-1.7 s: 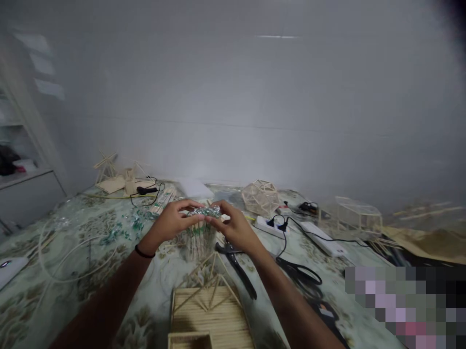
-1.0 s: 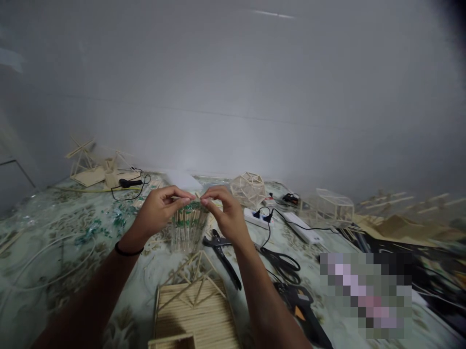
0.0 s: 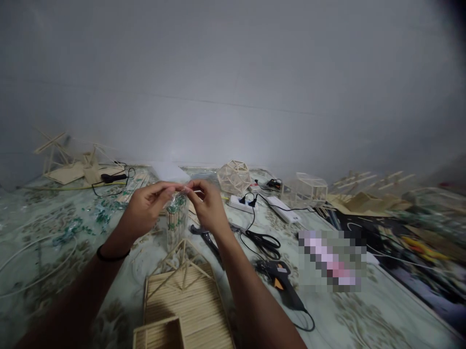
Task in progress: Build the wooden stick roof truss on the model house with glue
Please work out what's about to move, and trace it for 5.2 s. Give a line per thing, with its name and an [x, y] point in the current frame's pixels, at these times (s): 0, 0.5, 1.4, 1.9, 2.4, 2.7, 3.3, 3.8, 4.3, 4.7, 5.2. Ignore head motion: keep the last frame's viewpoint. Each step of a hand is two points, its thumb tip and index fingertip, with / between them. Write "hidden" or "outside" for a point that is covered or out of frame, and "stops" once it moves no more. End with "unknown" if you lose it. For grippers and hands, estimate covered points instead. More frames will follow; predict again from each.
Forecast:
left hand: [178, 188]/[183, 186] [176, 189]/[177, 191] [179, 194]/[178, 199] [170, 197]/[169, 201] [171, 196]/[170, 200] [171, 193]/[171, 196] [179, 202]/[180, 200] [170, 198]/[168, 204] [181, 210]/[176, 212] [176, 202]/[173, 204] [164, 191]/[164, 196]
right hand: [185, 187]/[186, 189] [179, 192]/[181, 194] [178, 194]/[178, 199] [182, 196]/[183, 201] [180, 195]/[183, 199] [177, 200]/[171, 199] [179, 197]/[180, 202] [181, 203]/[179, 205] [183, 201]/[182, 205] [182, 201]/[182, 205] [183, 202]/[171, 200]

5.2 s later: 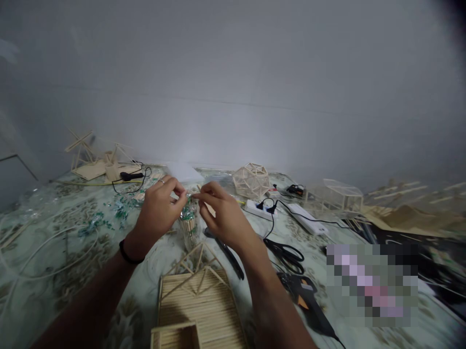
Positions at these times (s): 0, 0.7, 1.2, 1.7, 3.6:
bundle of wooden sticks: [190, 221] [206, 214] [204, 214] [201, 215] [231, 197]
left hand: [183, 192]/[183, 197] [217, 231]/[212, 199] [208, 242]/[206, 205] [212, 239]/[208, 223] [213, 229]/[213, 212]
right hand: [202, 204]/[189, 201] [211, 198]/[207, 207] [207, 216]/[211, 207] [210, 220]/[207, 217] [229, 179]/[225, 189]

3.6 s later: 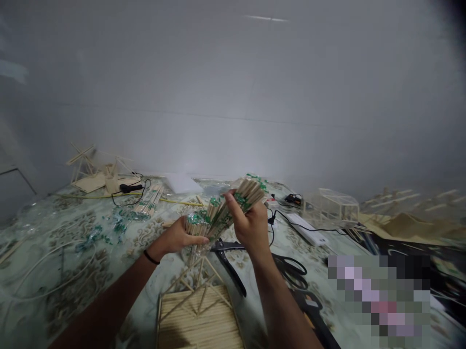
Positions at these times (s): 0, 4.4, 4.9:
bundle of wooden sticks: [229, 208] [198, 332] [260, 308]
right hand: [227, 192]/[224, 201] [199, 347]/outside [230, 291]/[238, 319]

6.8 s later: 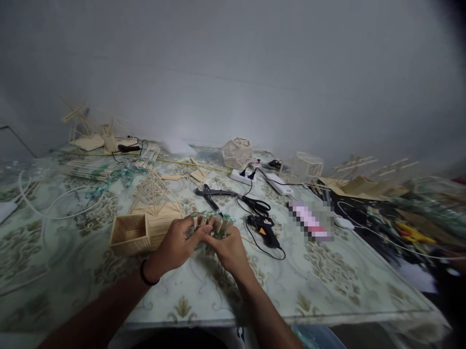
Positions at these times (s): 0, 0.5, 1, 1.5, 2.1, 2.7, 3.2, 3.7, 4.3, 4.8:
bundle of wooden sticks: [209, 230] [208, 232] [204, 235] [204, 232] [201, 228] [200, 225] [199, 222] [204, 226] [203, 230] [198, 232]
left hand: [208, 225]/[202, 236] [208, 224]/[211, 233] [213, 234]/[205, 243] [216, 236]/[209, 244] [206, 226]/[211, 232] [210, 225]/[208, 229] [210, 223]/[210, 226] [216, 230]/[219, 233] [213, 233]/[212, 238] [223, 238]/[214, 245]
right hand: [196, 230]/[196, 232] [199, 232]/[196, 238] [193, 240]/[189, 246] [187, 241]/[181, 245] [196, 232]/[197, 239] [199, 225]/[194, 238] [199, 224]/[196, 237] [198, 230]/[200, 245] [197, 235]/[189, 246] [200, 248]/[195, 235]

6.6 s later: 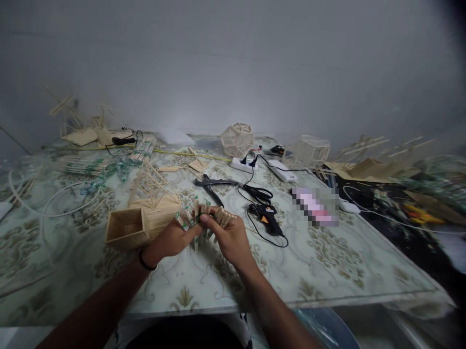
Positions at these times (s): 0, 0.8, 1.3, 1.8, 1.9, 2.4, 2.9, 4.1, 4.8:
bundle of wooden sticks: [206, 221] [209, 221] [210, 220] [213, 222] [217, 225] [214, 223] [214, 226] [214, 225] [219, 226]
left hand: [208, 224]/[213, 214] [209, 231]/[215, 224] [210, 233]/[216, 230] [218, 235]/[220, 237] [218, 236]/[223, 234] [215, 238]/[218, 234] [213, 228]/[212, 220] [219, 222]/[230, 220] [225, 256]/[227, 208]
right hand: [201, 214]/[197, 218] [200, 218]/[193, 221] [203, 220]/[195, 221] [207, 216]/[203, 230] [205, 220]/[202, 232] [197, 234]/[193, 215] [192, 229]/[195, 235] [196, 229]/[205, 242] [199, 233]/[202, 239]

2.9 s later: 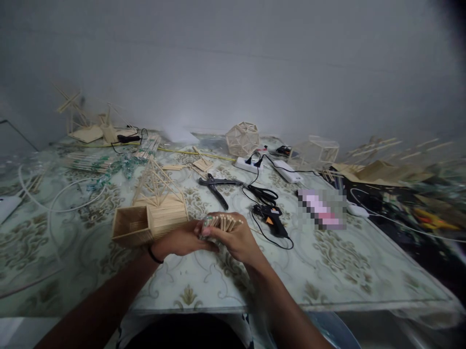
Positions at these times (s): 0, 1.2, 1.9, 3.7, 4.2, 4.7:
bundle of wooden sticks: [219, 226] [220, 225] [225, 226] [243, 226] [329, 213] [266, 234]
clear and green plastic wrappers: hidden hidden hidden [215, 240] [198, 257] hidden
left hand: [218, 228]/[217, 220] [225, 222]/[236, 220] [232, 256]/[233, 208] [225, 243]/[220, 245] [197, 267]/[188, 273] unknown
right hand: [199, 228]/[200, 235] [202, 228]/[210, 241] [205, 233]/[207, 239] [249, 197]/[248, 227] [401, 154]/[407, 203] [295, 186]/[305, 220]

